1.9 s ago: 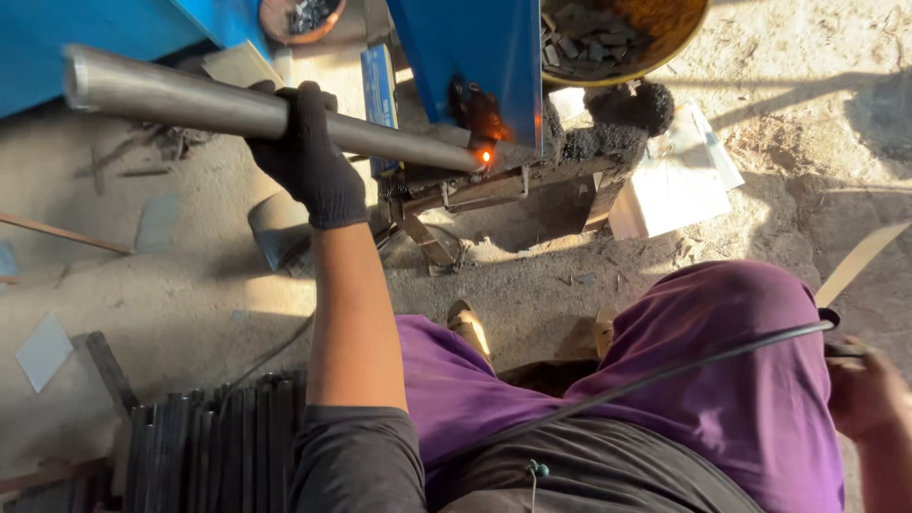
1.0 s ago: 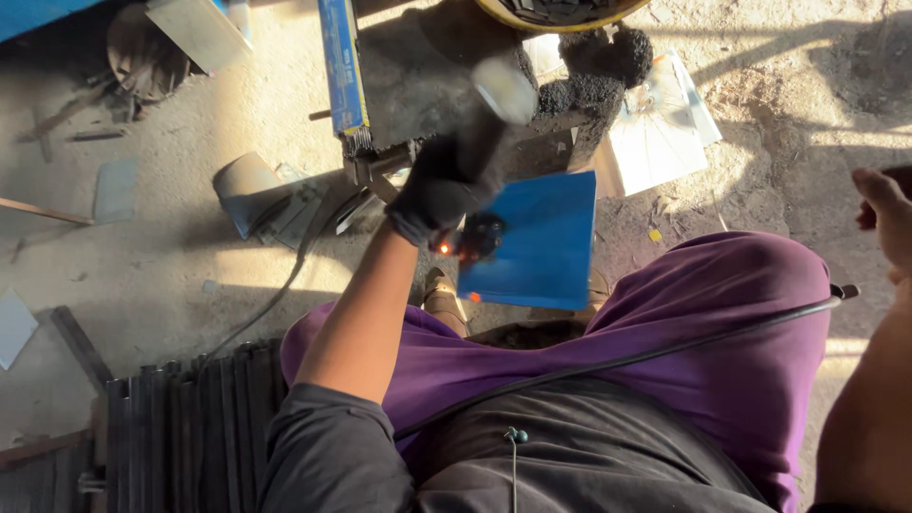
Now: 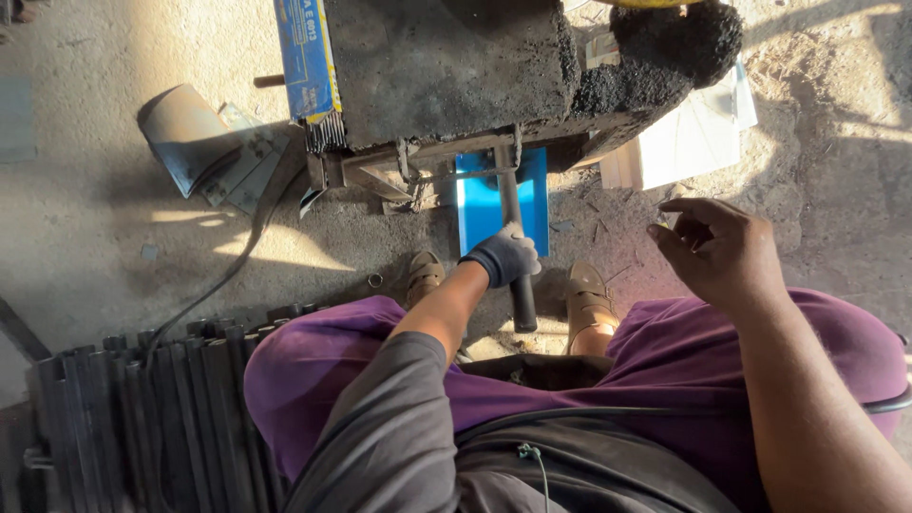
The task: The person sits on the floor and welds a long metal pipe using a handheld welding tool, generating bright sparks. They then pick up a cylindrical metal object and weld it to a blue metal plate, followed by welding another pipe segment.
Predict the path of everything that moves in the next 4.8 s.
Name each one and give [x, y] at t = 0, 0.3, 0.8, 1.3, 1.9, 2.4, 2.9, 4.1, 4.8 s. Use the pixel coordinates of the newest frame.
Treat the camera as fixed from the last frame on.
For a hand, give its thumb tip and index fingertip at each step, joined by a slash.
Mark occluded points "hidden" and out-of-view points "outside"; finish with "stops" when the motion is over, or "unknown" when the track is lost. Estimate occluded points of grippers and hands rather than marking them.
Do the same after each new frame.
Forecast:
left hand: [520, 268]/[521, 274] [518, 264]/[527, 267] [554, 292]/[514, 263] [558, 306]/[514, 269] [560, 304]/[516, 275] [552, 268]/[527, 262] [527, 215]/[515, 225] [552, 360]/[572, 308] [560, 347]/[577, 284]
right hand: [654, 233]/[663, 209] [640, 234]/[652, 207] [642, 222]/[654, 202] [761, 263]/[775, 244] [809, 305]/[819, 287] [667, 282]/[670, 264] [641, 297]/[641, 280] [645, 267]/[641, 257] [642, 269]/[639, 260]

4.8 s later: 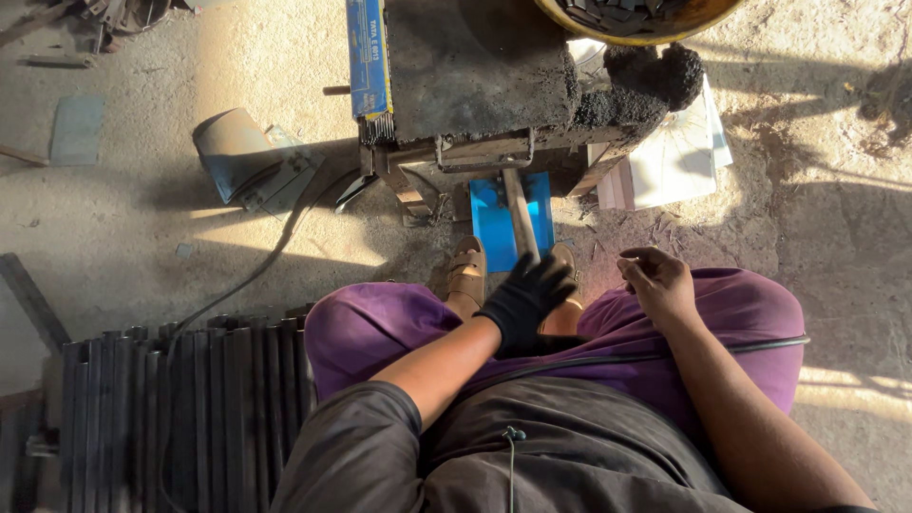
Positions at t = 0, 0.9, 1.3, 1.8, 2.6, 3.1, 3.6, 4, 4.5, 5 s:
blue metal pan with steel pipe handle: [517, 214] [517, 200] [515, 196] [519, 194] [517, 209] [521, 212] [515, 219] [515, 219] [516, 203] [521, 204]
left hand: [552, 336]/[568, 279] [463, 243]/[441, 189] [537, 266]/[551, 252] [543, 267]/[551, 255] [524, 276]/[540, 241] [546, 343]/[568, 292] [517, 270]/[490, 215] [462, 253]/[445, 206] [520, 260]/[546, 236] [537, 251]/[543, 248]
right hand: [623, 263]/[621, 256] [629, 256]/[625, 251] [633, 262]/[629, 257] [643, 263]/[639, 260] [638, 268]/[633, 264] [628, 259]/[625, 256] [643, 275]/[638, 265] [643, 270]/[640, 258] [641, 266]/[636, 258] [633, 267]/[628, 259]

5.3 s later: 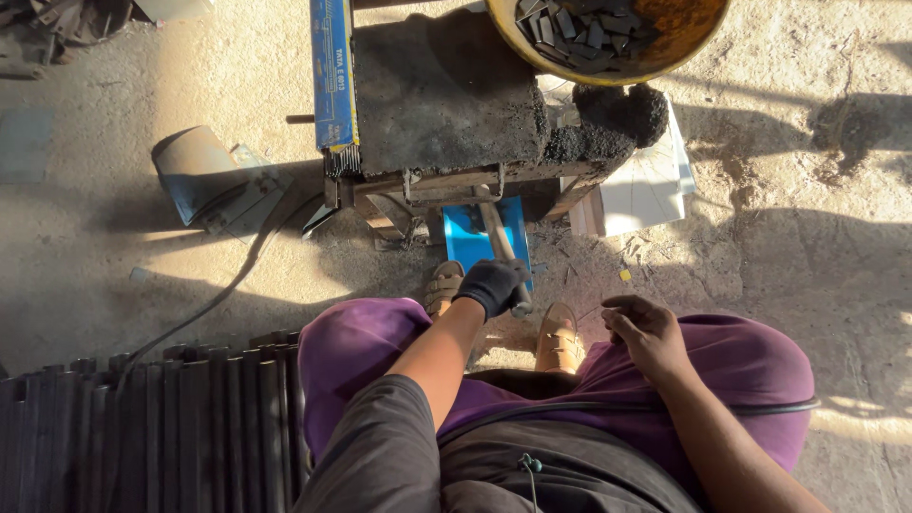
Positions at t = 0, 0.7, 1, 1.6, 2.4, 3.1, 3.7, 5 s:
blue metal pan with steel pipe handle: [494, 237] [497, 239] [517, 266] [518, 301] [473, 161] [462, 144] stops
left hand: [514, 288]/[523, 278] [521, 265]/[525, 259] [526, 239]/[532, 222] [523, 152]/[493, 104] [507, 134]/[513, 121] [388, 159]/[363, 128] [396, 136]/[388, 136] [526, 247]/[543, 264]
right hand: [609, 314]/[603, 306] [617, 309]/[614, 302] [659, 295]/[667, 274] [694, 285]/[700, 269] [666, 282]/[668, 267] [672, 277]/[666, 262] [561, 43]/[567, 42] [546, 260]/[532, 255]

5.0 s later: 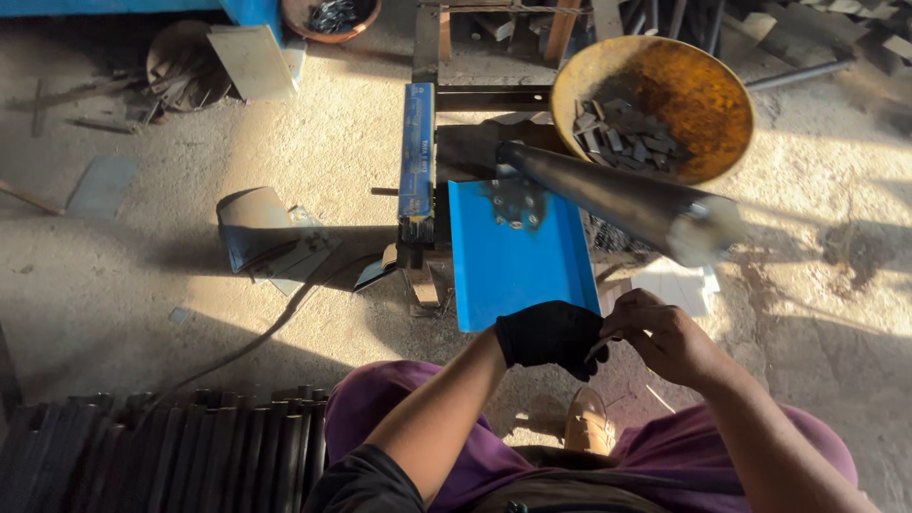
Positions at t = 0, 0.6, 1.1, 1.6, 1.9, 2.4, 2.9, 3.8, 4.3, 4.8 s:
welding electrode holder with cable: hidden hidden hidden outside [723, 257] [674, 260] [655, 261] [637, 260] [620, 257] [607, 245]
small flat metal piece: [598, 345] [550, 311] [542, 283] [520, 220] hidden hidden hidden hidden hidden hidden
left hand: [593, 320]/[607, 338] [554, 315]/[557, 305] [543, 294]/[542, 289] [522, 234]/[518, 241] [511, 192]/[508, 193] [512, 186]/[505, 188] [516, 188]/[506, 190] [517, 193]/[505, 193] [502, 193]/[497, 197] [496, 196]/[489, 197]
right hand: [616, 333]/[603, 327] [824, 459]/[818, 451] [833, 454]/[818, 450] outside [749, 241]/[728, 236] [683, 243]/[669, 250] [660, 242]/[649, 257] [644, 235]/[627, 241] [622, 235]/[619, 244] [575, 249]/[601, 245]

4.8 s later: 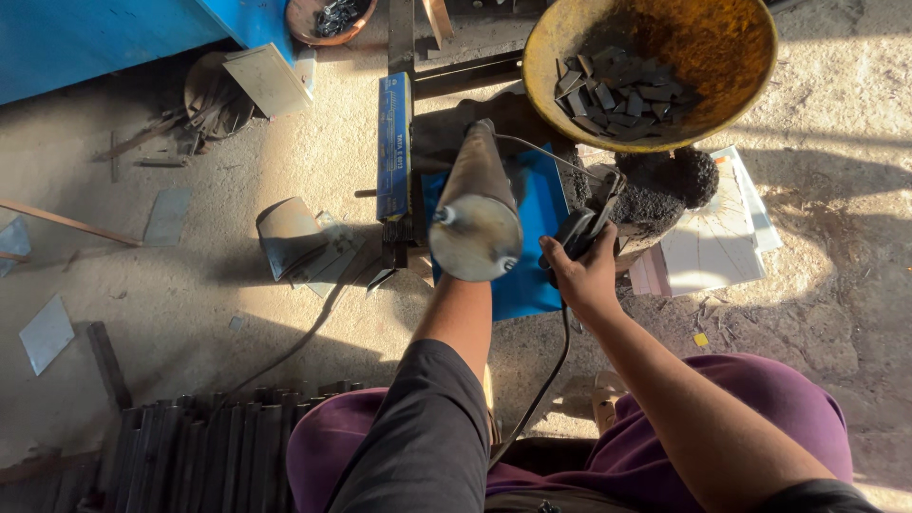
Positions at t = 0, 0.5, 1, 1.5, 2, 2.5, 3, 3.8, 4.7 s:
welding electrode holder with cable: [584, 231] [577, 220] [578, 219] [584, 222] [582, 245] [580, 242] [579, 239] [594, 238] [631, 239]
left hand: [491, 177]/[487, 178] [482, 177]/[477, 178] [480, 179]/[476, 180] [479, 178]/[475, 179] [479, 169]/[474, 170] [486, 161]/[477, 158] [486, 162]/[476, 156] [483, 165]/[473, 164] [484, 182]/[432, 157]
right hand: [546, 240]/[580, 230] [534, 238]/[573, 222] [534, 237]/[574, 224] [555, 220]/[568, 223] [579, 217]/[575, 231] [578, 213]/[576, 231] [577, 212]/[574, 230] [606, 204]/[597, 222] [644, 205]/[633, 214]

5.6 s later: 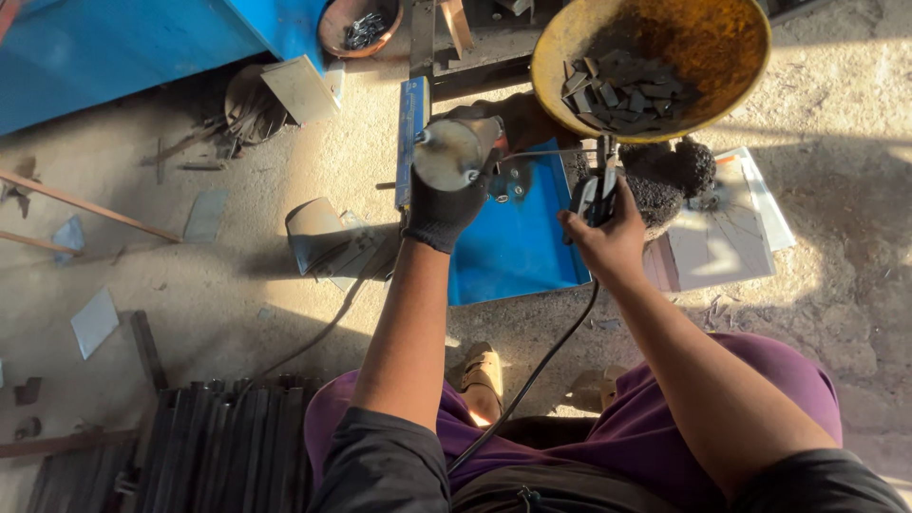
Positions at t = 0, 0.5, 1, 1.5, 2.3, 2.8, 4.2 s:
welding electrode holder with cable: [596, 192] [587, 193] [582, 196] [587, 196] [578, 197] [576, 197] [586, 214]
right hand: [561, 214]/[605, 177] [554, 219]/[590, 181] [545, 225]/[584, 180] [552, 222]/[592, 181] [544, 229]/[579, 179] [542, 229]/[575, 186] [590, 188]/[588, 203]

